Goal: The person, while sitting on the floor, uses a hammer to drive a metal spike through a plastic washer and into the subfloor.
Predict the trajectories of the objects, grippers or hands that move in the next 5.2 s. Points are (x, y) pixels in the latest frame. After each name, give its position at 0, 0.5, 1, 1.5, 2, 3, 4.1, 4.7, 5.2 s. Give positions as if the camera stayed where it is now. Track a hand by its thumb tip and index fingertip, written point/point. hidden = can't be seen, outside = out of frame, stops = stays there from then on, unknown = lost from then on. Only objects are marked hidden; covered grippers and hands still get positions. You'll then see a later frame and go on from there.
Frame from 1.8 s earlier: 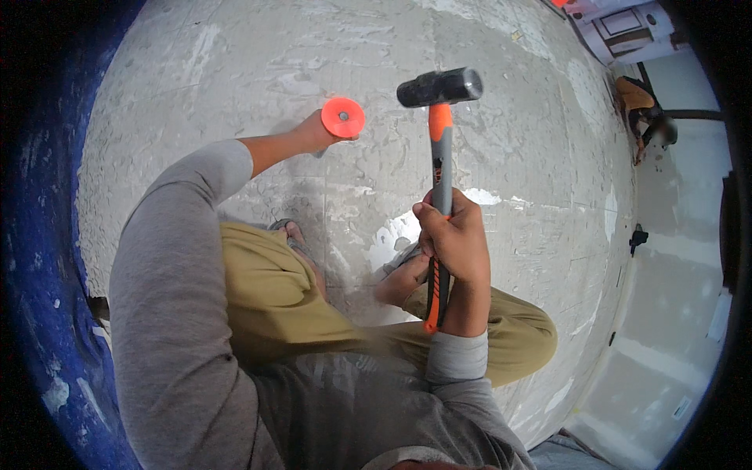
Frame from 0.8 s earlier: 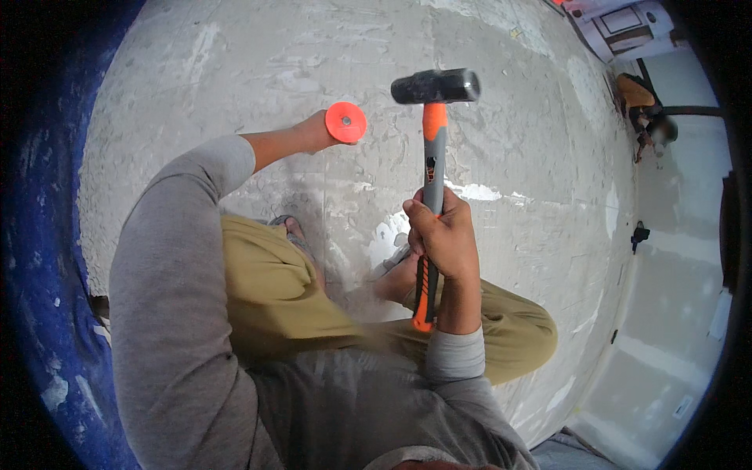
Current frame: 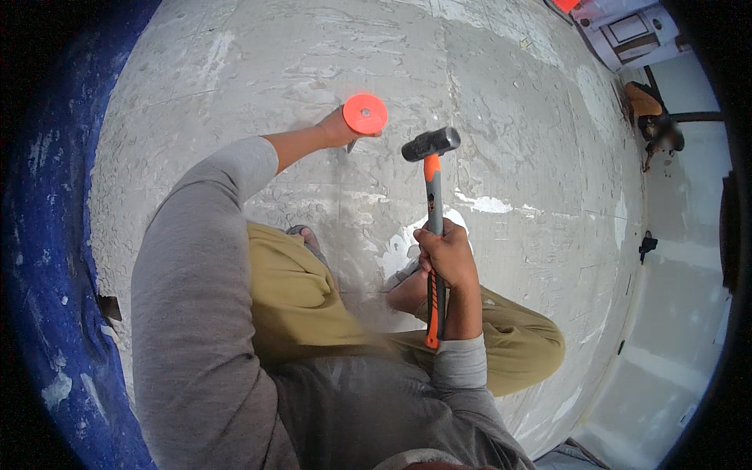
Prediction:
small sledgehammer with gray and orange handle: (434, 200) (651, 183) (507, 163) (424, 206) (537, 185) (457, 196) (489, 172) (437, 196) (473, 192)
metal spike with round orange plastic disc: (364, 114) (375, 134) (375, 136) (374, 140) (382, 140) (380, 137) (374, 139) (376, 154) (372, 121)
left hand: (376, 136)/(372, 120) (381, 155)/(381, 138) (381, 155)/(384, 137) (378, 157)/(382, 140) (381, 163)/(384, 145) (388, 160)/(385, 144) (379, 158)/(380, 138) (378, 165)/(382, 152) (384, 143)/(379, 127)
right hand: (418, 232)/(424, 237) (546, 163)/(550, 160) (477, 210)/(482, 217) (414, 228)/(418, 233) (475, 191)/(480, 190) (436, 233)/(441, 239) (462, 221)/(466, 226) (424, 228)/(429, 235) (451, 228)/(454, 234)

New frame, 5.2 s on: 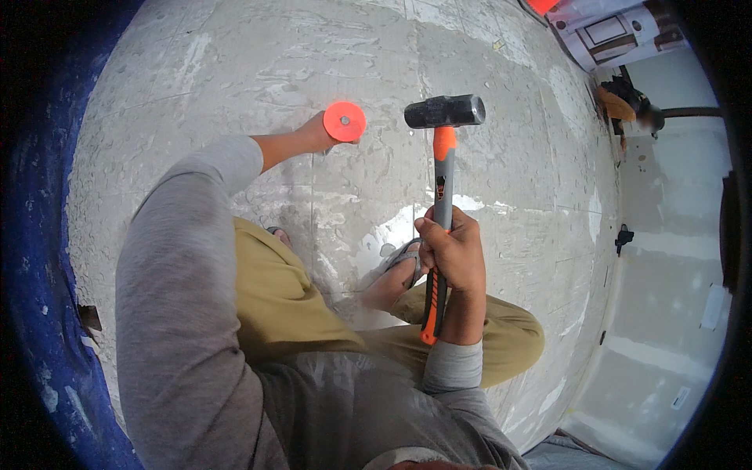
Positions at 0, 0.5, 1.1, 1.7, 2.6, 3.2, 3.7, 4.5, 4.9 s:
small sledgehammer with gray and orange handle: (443, 186) (512, 172) (394, 205) (555, 192) (433, 190) (618, 180) (397, 213) (420, 205) (430, 200)
metal spike with round orange plastic disc: (344, 121) (354, 134) (355, 149) (356, 133) (354, 152) (360, 146) (356, 163) (338, 129) (348, 131)
left hand: (356, 142)/(351, 127) (362, 157)/(361, 142) (365, 163)/(372, 144) (364, 157)/(362, 141) (360, 165)/(362, 149) (368, 167)/(367, 148) (365, 175)/(371, 161) (345, 152)/(346, 133) (355, 150)/(353, 133)
right hand: (422, 222)/(425, 228) (478, 207)/(482, 211) (384, 230)/(390, 237) (511, 216)/(511, 220) (419, 221)/(424, 227) (568, 206)/(565, 207) (390, 241)/(395, 245) (406, 235)/(410, 241) (414, 235)/(418, 239)

